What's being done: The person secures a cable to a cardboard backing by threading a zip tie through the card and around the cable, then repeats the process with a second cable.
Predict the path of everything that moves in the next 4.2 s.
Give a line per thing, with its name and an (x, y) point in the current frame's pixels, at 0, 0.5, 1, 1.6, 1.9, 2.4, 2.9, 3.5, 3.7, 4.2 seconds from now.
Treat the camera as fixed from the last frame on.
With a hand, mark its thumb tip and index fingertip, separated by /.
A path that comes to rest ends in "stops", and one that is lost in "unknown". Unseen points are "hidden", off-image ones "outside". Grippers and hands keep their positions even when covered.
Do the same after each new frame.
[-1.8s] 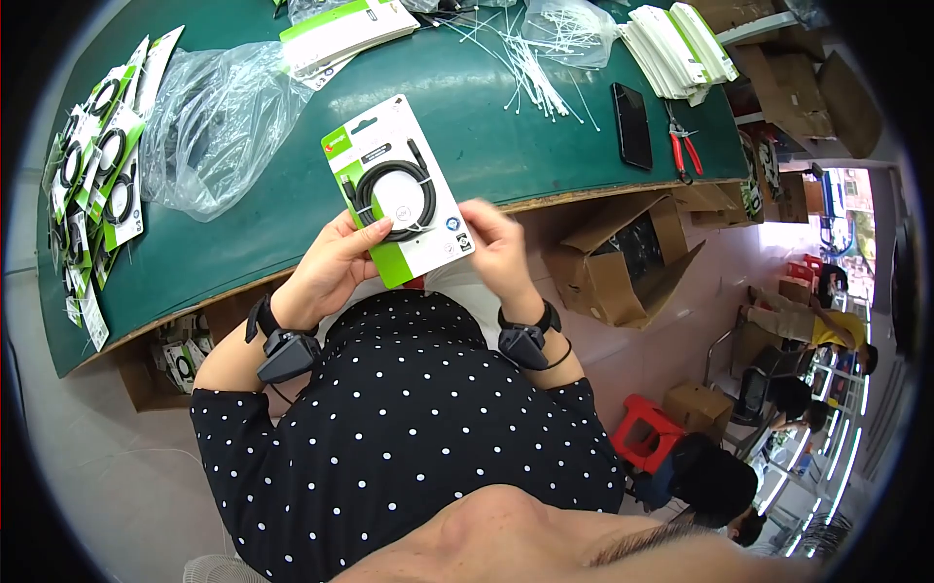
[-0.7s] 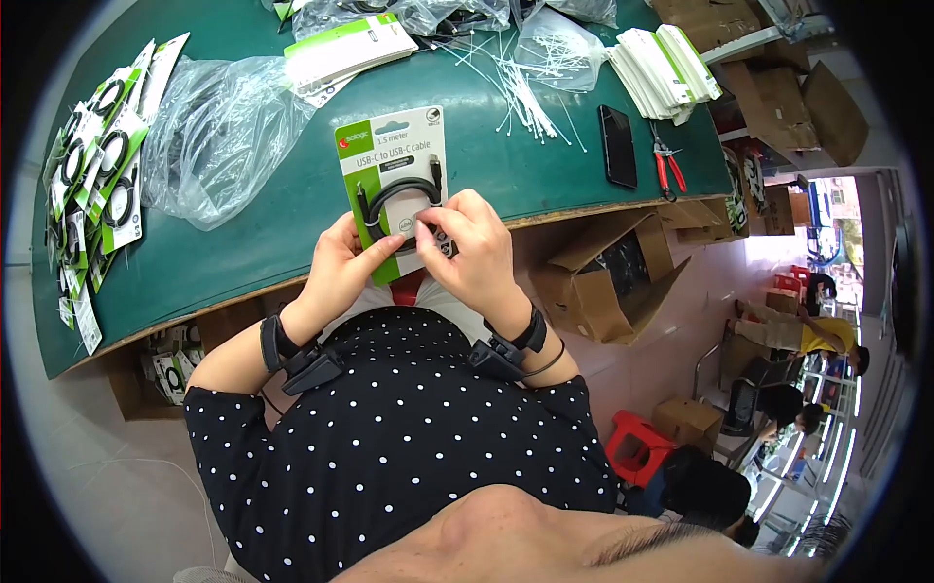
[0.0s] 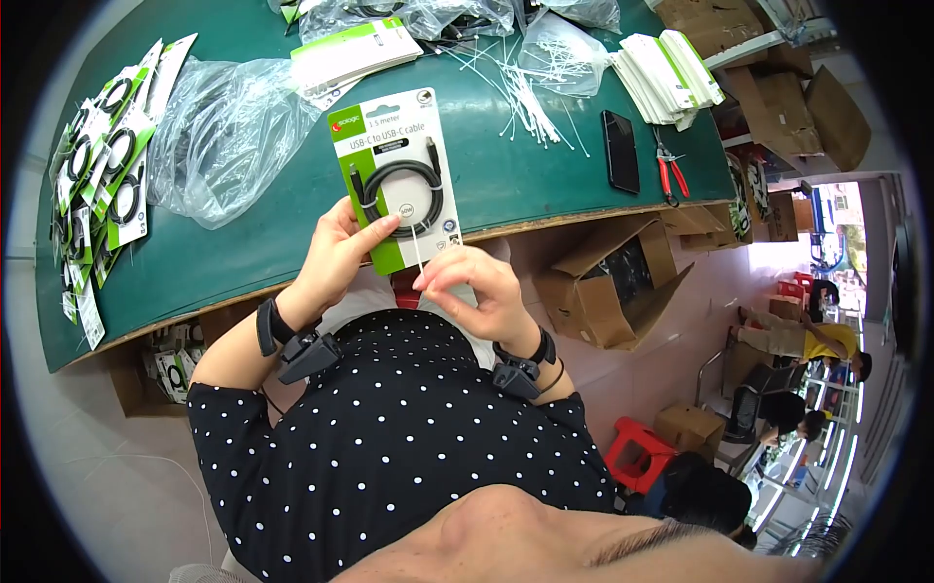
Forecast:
green and white card with attached black cable: (395, 181) (432, 320) (419, 314) (377, 171) (388, 188) (389, 191) (389, 195) (401, 200) (399, 196) (358, 193)
white zip tie: (417, 249) hidden hidden (416, 239) (419, 229) (410, 234) (406, 232) (409, 233) (408, 233) (361, 235)
left hand: (392, 216)/(393, 202) (398, 287)/(404, 275) (385, 283)/(386, 273) (382, 223)/(377, 203) (389, 219)/(390, 211) unknown
right hand: (432, 291)/(439, 287) (427, 303)/(417, 264) (417, 316)/(406, 267) (432, 275)/(433, 261) (429, 241)/(433, 233) (424, 244)/(431, 239) (446, 243)/(454, 213) (443, 254)/(440, 234) (437, 266)/(433, 245) (405, 260)/(404, 245)

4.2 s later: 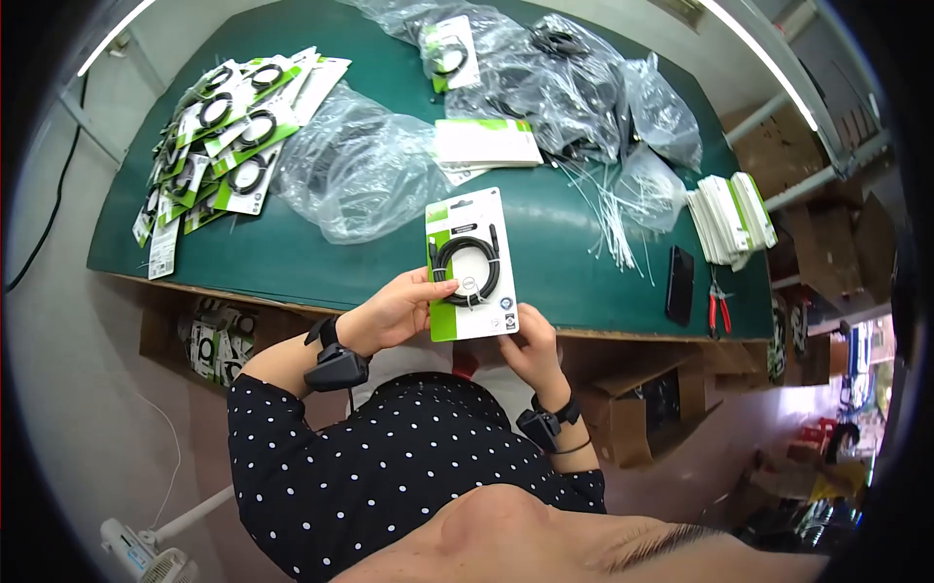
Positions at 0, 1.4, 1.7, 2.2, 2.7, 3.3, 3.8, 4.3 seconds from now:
green and white card with attached black cable: (471, 265) (249, 69) stops
coiled black cable: hidden hidden (394, 174) (477, 250) (527, 334) (532, 353) (548, 286) (509, 253)
left hand: (452, 278)/(467, 272) (360, 143)/(363, 131) (387, 179)/(385, 170) (446, 219)/(458, 232) (502, 323)/(511, 327) (507, 351)/(515, 348) (507, 277)/(523, 284) (492, 235)/(510, 236)
right hand: (496, 331)/(501, 319) (496, 299)/(498, 299) (496, 300)/(499, 299) (511, 296)/(510, 287) (549, 323)/(552, 308) (551, 332)/(552, 315) (541, 319)/(541, 299) (515, 306)/(531, 285)

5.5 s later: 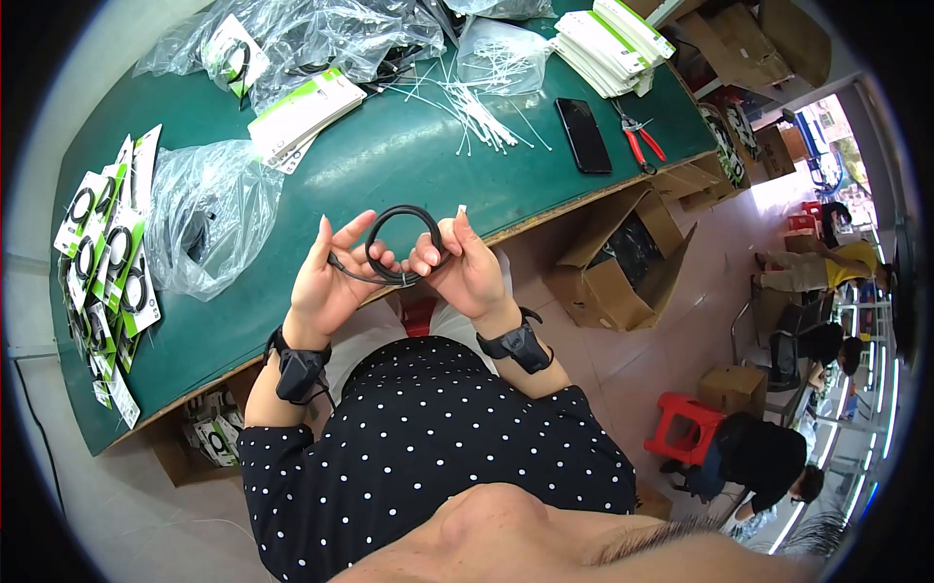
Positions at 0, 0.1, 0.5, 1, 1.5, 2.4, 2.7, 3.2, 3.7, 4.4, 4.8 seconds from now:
coiled black cable: (403, 245) (399, 243) (394, 258) (399, 276) (394, 269) (389, 265) (387, 278) (387, 285) (385, 279) (409, 279) (461, 241)
left hand: (320, 220)/(380, 211) (317, 221)/(373, 199) (353, 233)/(381, 216) (370, 250)/(396, 240) (358, 236)/(391, 241) (384, 241)/(407, 231) (370, 248)/(393, 249) (373, 243)/(393, 250) (370, 237)/(388, 244) (412, 232)/(428, 240) (331, 124)/(316, 94)
right hand: (469, 208)/(458, 252) (467, 208)/(455, 251) (466, 210)/(447, 250) (453, 215)/(443, 258) (416, 234)/(391, 231) (411, 241)/(392, 227) (403, 253)/(376, 239) (397, 261)/(393, 270) (409, 280)/(398, 275) (436, 291)/(430, 287) (481, 267)/(478, 260)

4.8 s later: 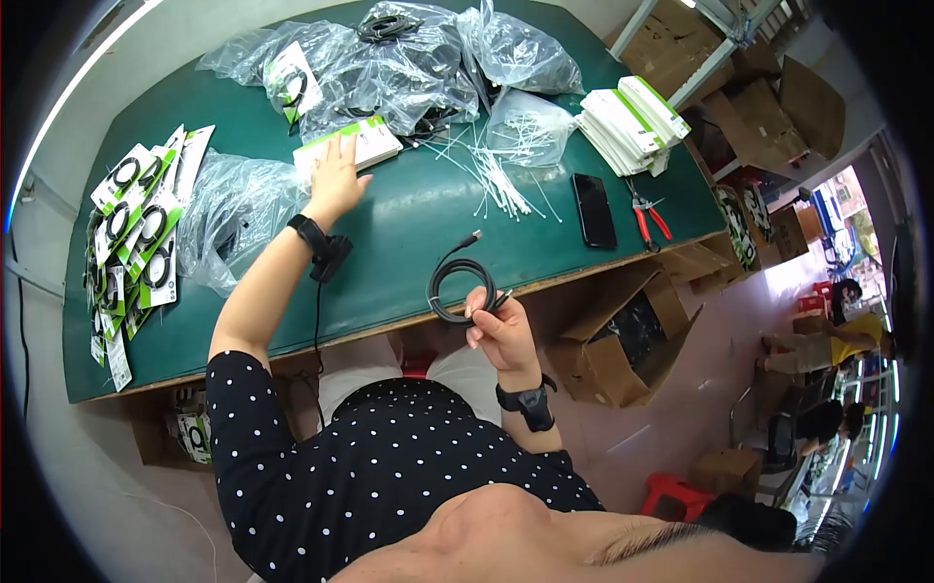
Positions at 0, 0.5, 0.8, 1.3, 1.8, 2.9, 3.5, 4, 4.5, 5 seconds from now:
coiled black cable: (463, 290) (491, 271) (462, 256) (408, 307) stops
green and white backing card: (350, 147) (351, 149) (406, 293) (420, 317) stops
white zip tie: hidden hidden hidden hidden hidden hidden hidden hidden (469, 198) (475, 262)
left hand: (368, 168)/(359, 137) (348, 184)/(350, 173) (394, 328)/(406, 310) (400, 355)/(404, 343) (399, 354)/(402, 344) (400, 351)/(406, 336) (397, 345)/(406, 330) stops
right hand: (477, 316)/(475, 309) (506, 292)/(505, 283) (475, 270)/(473, 262) (411, 316)/(408, 312) (429, 343)/(429, 327) (429, 350)/(423, 328) (429, 344)/(422, 326) (480, 199)/(485, 198) (485, 206)/(484, 204) (465, 287)/(467, 276)

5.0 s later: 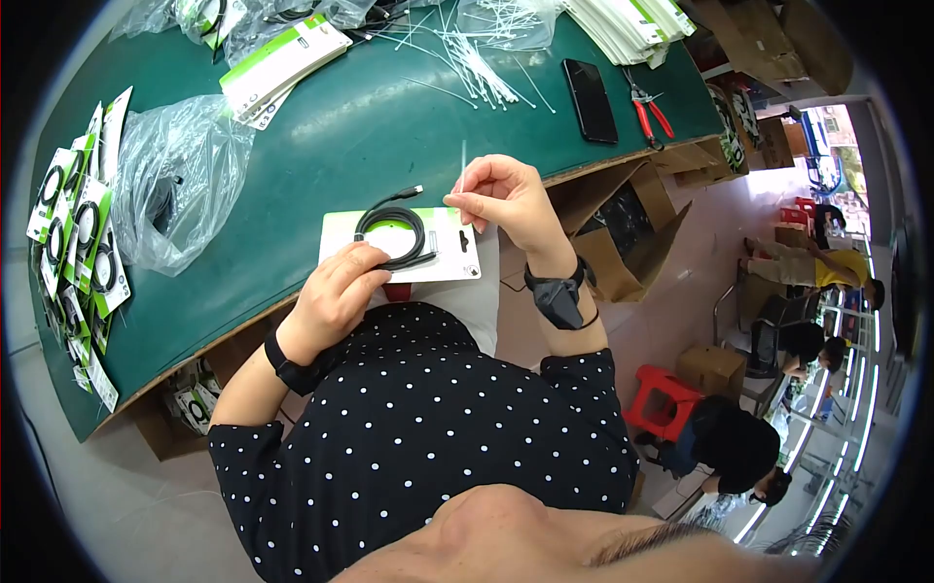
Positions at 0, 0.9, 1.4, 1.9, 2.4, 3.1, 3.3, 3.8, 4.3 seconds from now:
coiled black cable: (391, 238) (350, 201) (324, 177) (337, 183) (383, 216) hidden hidden hidden hidden
green and white backing card: (400, 245) (358, 165) (355, 165) (373, 178) (397, 224) (409, 209) (405, 209) (401, 203) (418, 255)
white zip tie: (464, 172) (382, 253) (379, 258) (375, 263) (413, 267) (428, 276) (427, 273) (407, 278) (393, 253)
left hand: (369, 286)/(381, 271) (313, 219)/(303, 205) (320, 224)/(306, 213) (327, 235)/(326, 232) (349, 250)/(348, 238) (368, 236)/(361, 219) (364, 235)/(358, 216) (360, 235)/(357, 220) (381, 262)/(377, 246)
right hand: (454, 205)/(455, 190) (384, 267)/(397, 268) unknown

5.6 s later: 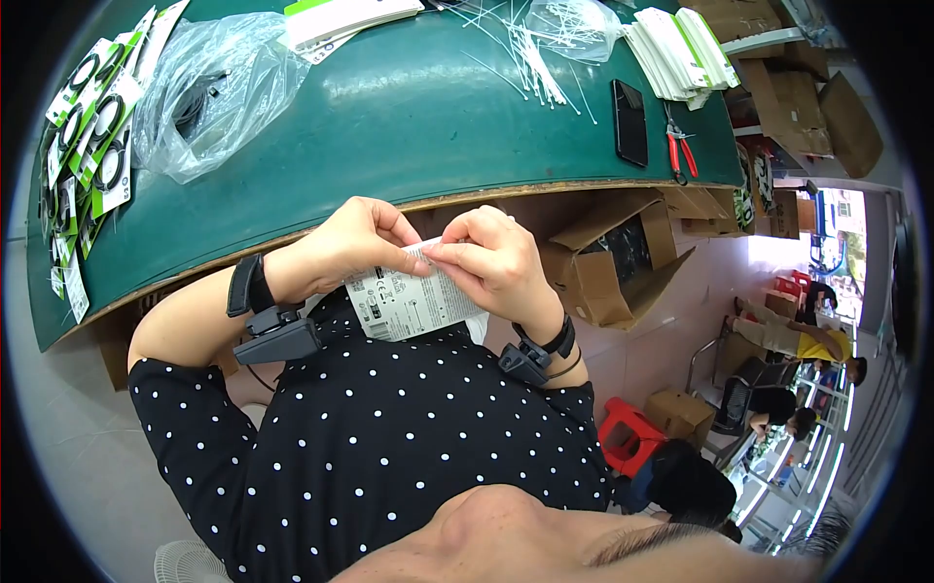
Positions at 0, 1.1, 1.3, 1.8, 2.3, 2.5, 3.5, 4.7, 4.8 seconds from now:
coiled black cable: hidden (432, 284) (426, 276) stops
green and white backing card: (417, 291) (459, 313) (444, 302) (444, 303) (445, 303) (442, 292) (451, 300) stops
white zip tie: (425, 252) (446, 279) (436, 272) (443, 285) (444, 280) (434, 272) (435, 283) stops
left hand: (422, 269)/(415, 254) (406, 314)/(411, 306) (395, 313)/(405, 307) unknown
right hand: (440, 261)/(437, 252) (458, 253)/(451, 260) (446, 252)/(444, 253) (450, 298)/(443, 291) (451, 279)/(451, 269) (446, 259)/(444, 254) (456, 272)/(452, 265) (467, 292)/(454, 276) (466, 293)/(452, 276)

